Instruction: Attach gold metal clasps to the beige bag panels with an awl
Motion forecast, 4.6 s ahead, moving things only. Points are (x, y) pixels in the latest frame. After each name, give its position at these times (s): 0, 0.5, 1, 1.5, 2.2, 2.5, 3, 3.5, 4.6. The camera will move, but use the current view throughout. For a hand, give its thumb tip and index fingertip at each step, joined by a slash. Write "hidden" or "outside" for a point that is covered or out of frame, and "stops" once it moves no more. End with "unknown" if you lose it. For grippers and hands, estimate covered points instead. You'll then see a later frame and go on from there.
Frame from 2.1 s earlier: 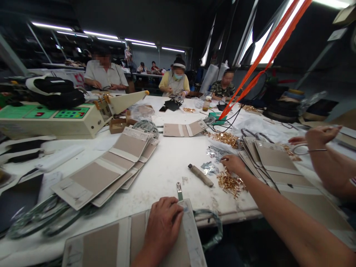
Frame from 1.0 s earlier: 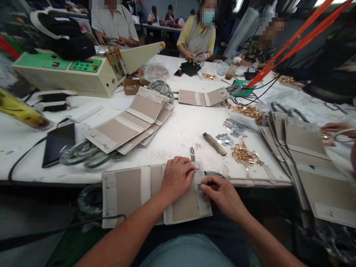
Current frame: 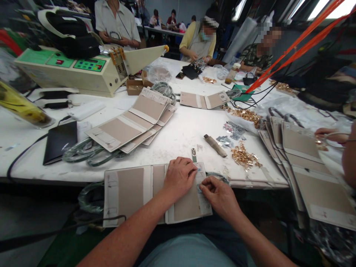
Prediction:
beige and green bag panel with handles: (158, 194) (158, 194) (158, 194) (158, 194) (158, 194) (161, 197) (156, 204) (153, 202) (160, 202)
awl with wrapped handle: (215, 145) (215, 145) (215, 145) (214, 140) (211, 158) (207, 161) (204, 156) (196, 157) (205, 160)
left hand: (196, 172)/(197, 171) (196, 172)/(197, 171) (196, 171)/(197, 170) (195, 170)/(198, 169) (195, 170)/(198, 169) (189, 169)/(187, 164) (187, 167)/(180, 166) (187, 166)/(181, 166) (173, 168)/(164, 169)
right hand: (201, 186)/(202, 188) (201, 186)/(202, 189) (214, 167)/(215, 165) (210, 140)/(209, 134) (207, 147)/(209, 158) (197, 155)/(201, 165) (194, 147)/(199, 160) (183, 153)/(193, 164) (196, 154)/(199, 164)

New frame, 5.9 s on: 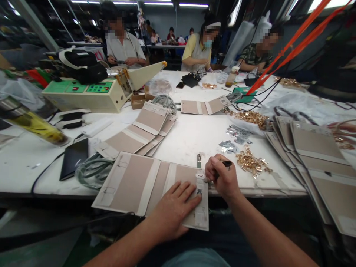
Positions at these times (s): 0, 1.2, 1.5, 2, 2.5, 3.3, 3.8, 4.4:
beige and green bag panel with handles: (157, 190) (158, 189) (159, 187) (157, 190) (158, 188) (157, 174) (148, 190) (158, 190)
awl with wrapped handle: (219, 169) (216, 182) (210, 185) (197, 180) (201, 180) (270, 217) (203, 189) (213, 183)
left hand: (189, 228)/(202, 196) (189, 221)/(201, 197) (190, 220)/(201, 197) (189, 221)/(199, 201) (189, 221)/(198, 201) (150, 170)/(158, 163) (132, 177)/(142, 168) (137, 177)/(151, 168)
right hand: (211, 159)/(215, 170) (224, 164)/(222, 175) (209, 168)/(211, 180) (185, 168)/(194, 181) (192, 170)/(199, 182) (239, 206)/(228, 205) (183, 175)/(187, 144) (195, 166)/(193, 151)

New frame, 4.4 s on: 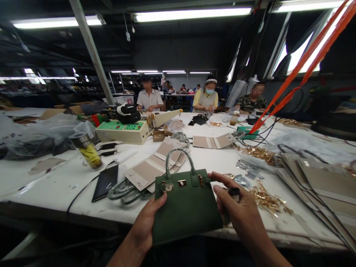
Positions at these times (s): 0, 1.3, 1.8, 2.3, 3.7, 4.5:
beige and green bag panel with handles: (186, 205) hidden hidden (228, 232) (249, 242) (246, 241)
awl with wrapped handle: (229, 202) hidden hidden hidden (217, 208) (198, 206)
left hand: (169, 195)/(177, 190) (217, 223)/(191, 179) unknown

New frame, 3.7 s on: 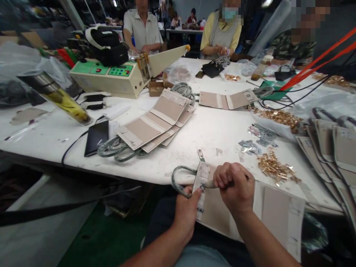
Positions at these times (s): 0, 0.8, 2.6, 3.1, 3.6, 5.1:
beige and green bag panel with handles: (248, 209) (245, 209) hidden hidden (240, 188) (242, 207)
awl with wrapped handle: (221, 180) (198, 175) hidden hidden hidden hidden
right hand: (233, 164)/(233, 183) (186, 169)/(200, 183) unknown

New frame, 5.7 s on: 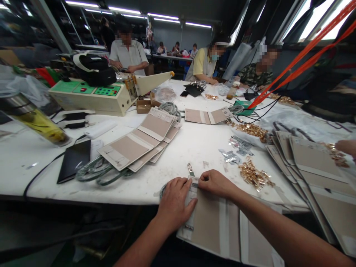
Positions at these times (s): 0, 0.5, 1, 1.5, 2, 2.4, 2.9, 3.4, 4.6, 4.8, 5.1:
beige and green bag panel with handles: (233, 226) (231, 225) (231, 228) (235, 229) (234, 229) (234, 227) (234, 227) (234, 227) (227, 207) (234, 221) (234, 224)
left hand: (194, 199)/(193, 181) (194, 200)/(193, 181) (194, 198)/(194, 181) (195, 185)/(196, 182) (195, 185)/(197, 183) (193, 184)/(197, 182) (193, 184)/(196, 183) (193, 185)/(195, 184) (199, 178)/(192, 180) (195, 181)/(193, 182) (192, 183)/(193, 184)
right hand: (200, 183)/(202, 188) (200, 183)/(201, 186) (199, 183)/(199, 186) (202, 189)/(197, 188) (201, 187)/(198, 187) (201, 186)/(198, 187) (202, 189)/(198, 187) (202, 186)/(200, 186) (202, 183)/(198, 180) (203, 182)/(198, 180) (207, 160)/(210, 168)

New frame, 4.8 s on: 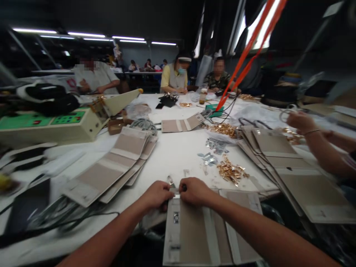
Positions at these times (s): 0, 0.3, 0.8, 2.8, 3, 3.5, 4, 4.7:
beige and green bag panel with handles: (217, 228) (216, 233) (213, 227) hidden (209, 232) (210, 228) (213, 230) (196, 221)
awl with wrapped handle: hidden (191, 191) (177, 190) (160, 191) (164, 193) (167, 195) (177, 193) hidden
right hand: (183, 196)/(179, 195) (178, 173)/(183, 181) (178, 170)/(185, 185) (147, 188)/(160, 196) (157, 180)/(169, 192) (163, 181)/(175, 194) (171, 180)/(181, 194) (205, 215)/(206, 219)

